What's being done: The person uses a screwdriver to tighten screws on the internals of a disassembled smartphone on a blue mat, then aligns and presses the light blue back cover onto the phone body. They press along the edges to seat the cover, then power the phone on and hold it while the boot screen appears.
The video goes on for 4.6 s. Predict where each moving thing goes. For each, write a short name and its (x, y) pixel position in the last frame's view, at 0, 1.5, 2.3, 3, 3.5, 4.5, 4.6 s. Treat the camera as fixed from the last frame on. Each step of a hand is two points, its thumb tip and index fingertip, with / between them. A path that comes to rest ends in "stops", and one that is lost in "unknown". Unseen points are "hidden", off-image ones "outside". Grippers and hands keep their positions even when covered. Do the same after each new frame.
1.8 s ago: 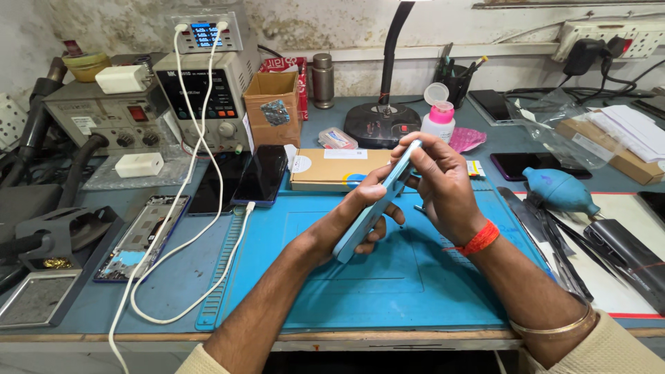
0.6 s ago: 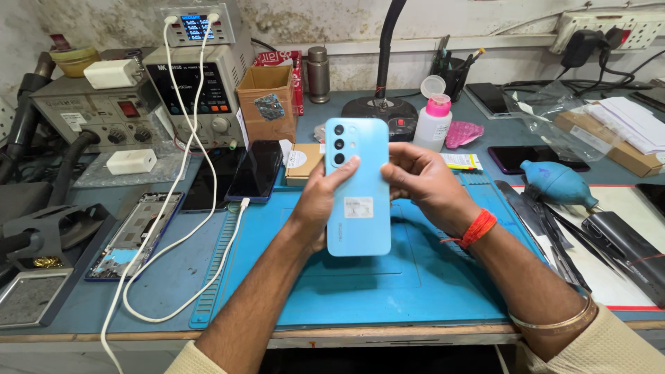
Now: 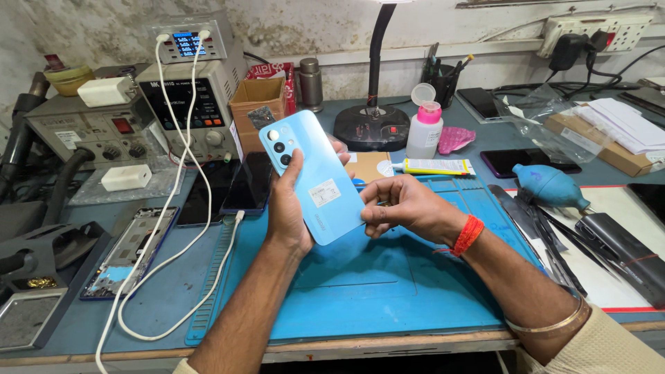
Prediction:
light blue smartphone: (314, 178) (363, 203) (329, 180) (310, 176) (318, 161) (313, 148) (314, 148)
left hand: (295, 148)/(325, 139) (355, 170)/(344, 136) (306, 151)/(300, 123) (260, 148)/(320, 136) (326, 164)/(318, 148) (333, 161)/(333, 142) (334, 162)/(334, 142)
right hand: (368, 214)/(361, 209) (366, 211)/(385, 124) (356, 235)/(354, 151) (357, 222)/(344, 167) (377, 180)/(364, 156) (381, 179)/(368, 171) (381, 179)/(367, 172)

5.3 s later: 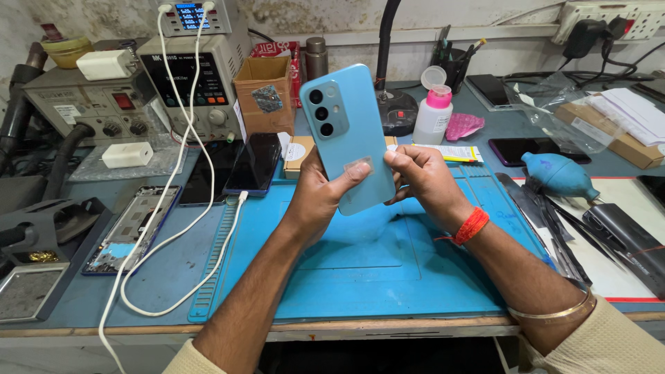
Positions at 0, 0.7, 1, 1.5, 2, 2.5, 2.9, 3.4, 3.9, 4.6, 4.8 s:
light blue smartphone: (348, 139) (388, 183) (391, 189) (395, 189) (396, 187) (382, 193) (381, 196) (382, 199) (381, 200) (382, 206) (382, 207)
left hand: (364, 166)/(360, 147) (391, 209)/(395, 163) (399, 215)/(407, 165) (395, 215)/(410, 183) (392, 212)/(413, 189) (377, 200)/(398, 186) (377, 200)/(399, 191) (377, 199)/(399, 192) (378, 200)/(397, 192) (383, 204)/(401, 198) (383, 209)/(403, 201)
right hand: (390, 154)/(388, 175) (426, 124)/(413, 124) (422, 130)/(422, 111) (380, 185)/(404, 119) (432, 128)/(416, 130) (388, 163)/(390, 121) (395, 159)/(390, 129) (396, 156)/(389, 131) (395, 162)/(390, 134) (386, 159)/(388, 145) (399, 139)/(392, 146)

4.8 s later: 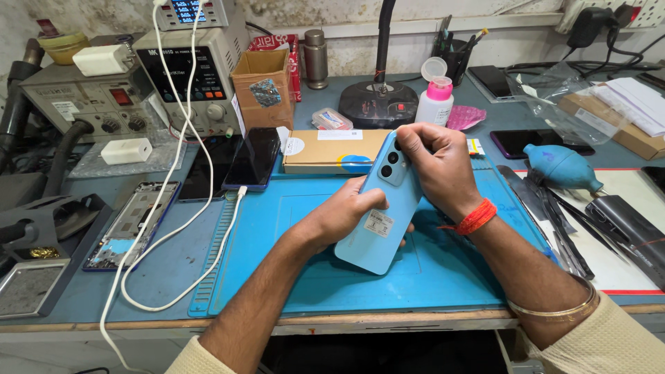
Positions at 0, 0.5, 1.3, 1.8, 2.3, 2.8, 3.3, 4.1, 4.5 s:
right hand: (399, 132)/(392, 140) (378, 169)/(386, 140) (398, 138)/(383, 138) (398, 145)/(381, 135) (404, 136)/(383, 136) (422, 116)/(385, 136) (411, 125)/(382, 140) (380, 174)/(375, 146) (397, 137)/(378, 143)

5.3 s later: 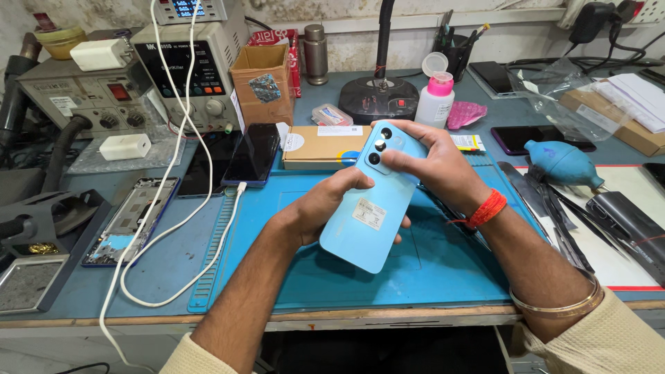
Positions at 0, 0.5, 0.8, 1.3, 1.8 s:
left hand: (369, 182)/(402, 196) (371, 181)/(402, 191) (372, 183)/(399, 187) (375, 187)/(394, 179) (374, 187)/(393, 179)
right hand: (385, 156)/(377, 129) (398, 133)/(377, 129) (392, 155)/(378, 134) (400, 147)/(382, 137) (404, 143)/(381, 137)

